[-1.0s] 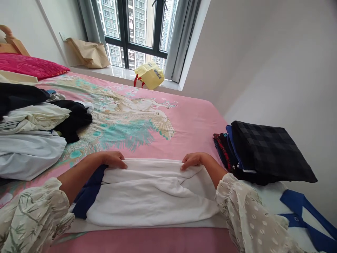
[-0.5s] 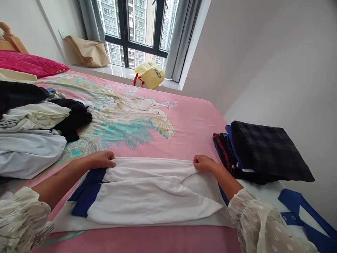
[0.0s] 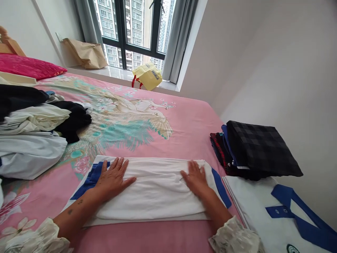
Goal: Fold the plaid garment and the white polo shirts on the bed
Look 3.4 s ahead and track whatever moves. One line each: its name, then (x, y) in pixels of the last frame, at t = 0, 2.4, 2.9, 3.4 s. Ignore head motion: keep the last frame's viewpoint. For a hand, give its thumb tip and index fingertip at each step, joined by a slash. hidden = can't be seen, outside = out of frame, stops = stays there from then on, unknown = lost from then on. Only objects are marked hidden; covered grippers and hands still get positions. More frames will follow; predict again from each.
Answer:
white polo shirt with blue collar: (152, 190) (173, 194) (175, 189) (172, 195)
left hand: (135, 178)/(130, 162) (152, 189)/(152, 171) (148, 185)/(146, 166) (131, 182)/(136, 169)
right hand: (181, 173)/(187, 163) (145, 175)/(149, 161) (122, 166)/(126, 158) (130, 174)/(131, 163)

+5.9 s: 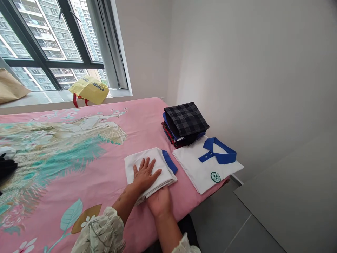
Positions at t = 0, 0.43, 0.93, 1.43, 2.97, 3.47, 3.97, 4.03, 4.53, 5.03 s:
white polo shirt with blue collar: (150, 171) (148, 173) (148, 170) (146, 171) (150, 171) (150, 171) (150, 171) (150, 171) (146, 173) (125, 184)
white polo shirt with blue collar: (208, 163) (208, 163) (208, 163) (208, 163) (202, 160) (206, 155) (205, 162) stops
left hand: (161, 171)/(155, 160) (161, 176)/(155, 164) (156, 185)/(155, 170) (161, 185)/(155, 169) (195, 152)/(195, 155) (209, 150)/(207, 148) (186, 181)/(182, 164) (175, 186)/(171, 167) (158, 179)/(157, 172) (97, 182)/(101, 177)
right hand: (162, 179)/(150, 176) (167, 189)/(159, 183) (129, 172)/(135, 158) (153, 158)/(153, 154) (223, 155)/(222, 153) (212, 166)/(214, 155) unknown

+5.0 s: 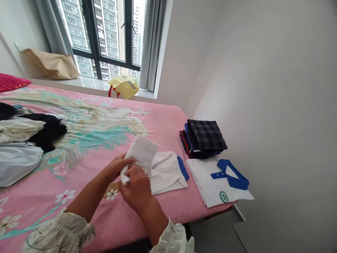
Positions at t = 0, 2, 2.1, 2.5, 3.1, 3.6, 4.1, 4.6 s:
white polo shirt with blue collar: (157, 169) (114, 186) (119, 185) (120, 183) (128, 183) (129, 180) (135, 180) (132, 179)
right hand: (120, 184)/(123, 177) (84, 176)/(87, 167) (79, 170)/(82, 164) (92, 168)/(93, 163) (105, 172)/(102, 167) (91, 169)/(94, 164) (91, 175)/(100, 165) (91, 180)/(98, 169)

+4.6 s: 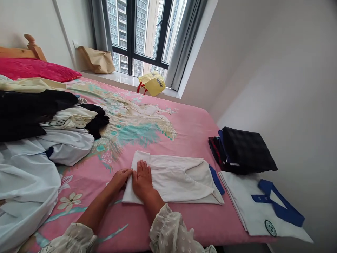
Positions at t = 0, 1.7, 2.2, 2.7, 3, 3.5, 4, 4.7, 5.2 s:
white polo shirt with blue collar: (173, 180) (200, 171) (200, 173) (199, 175) (199, 174) (201, 177) (220, 185) (171, 202) (169, 204)
left hand: (135, 169)/(136, 173) (204, 171)/(203, 159) unknown
right hand: (134, 172)/(138, 162) (193, 163)/(180, 153) unknown

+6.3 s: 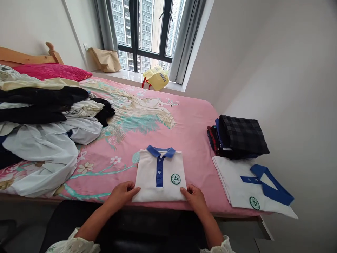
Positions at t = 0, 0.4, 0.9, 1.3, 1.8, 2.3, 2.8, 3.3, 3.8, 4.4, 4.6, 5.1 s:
white polo shirt with blue collar: (160, 176) (161, 176) (159, 179) (159, 179) (159, 179) (159, 180) (159, 179) (158, 177) (165, 176) (163, 173) (161, 170) (191, 190)
left hand: (139, 188)/(130, 194) (142, 187)/(139, 193) (139, 193)/(135, 197) (136, 158)/(139, 155) (143, 155)/(143, 155) (145, 154)/(145, 153) (145, 160)/(142, 163) (147, 168)/(147, 164) (140, 169)/(136, 167) (144, 164)/(144, 160) (147, 169)/(145, 165) (187, 195)/(177, 179)
right hand: (182, 189)/(187, 196) (185, 187)/(188, 196) (183, 192)/(186, 198) (182, 161)/(181, 157) (180, 159)/(179, 155) (182, 157)/(180, 155) (181, 165)/(184, 164) (176, 159)/(175, 158) (188, 173)/(187, 172) (185, 167)/(185, 164) (188, 167)/(186, 162) (232, 201)/(227, 190)

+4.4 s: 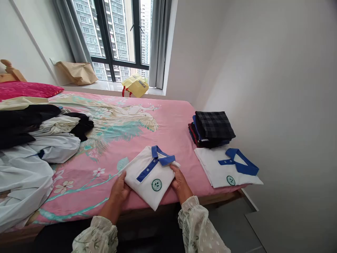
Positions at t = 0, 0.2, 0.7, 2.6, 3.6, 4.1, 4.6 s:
white polo shirt with blue collar: (150, 176) (147, 173) (175, 185) (221, 163) (231, 164) stops
left hand: (128, 170)/(128, 167) (131, 175)/(130, 172) (168, 188)/(161, 177) (221, 164)/(214, 161) (168, 171)/(166, 164) stops
right hand: (168, 165)/(168, 163) (170, 164)/(169, 160) (206, 183)/(203, 175) (248, 170)/(253, 172) (217, 130)/(212, 135) unknown

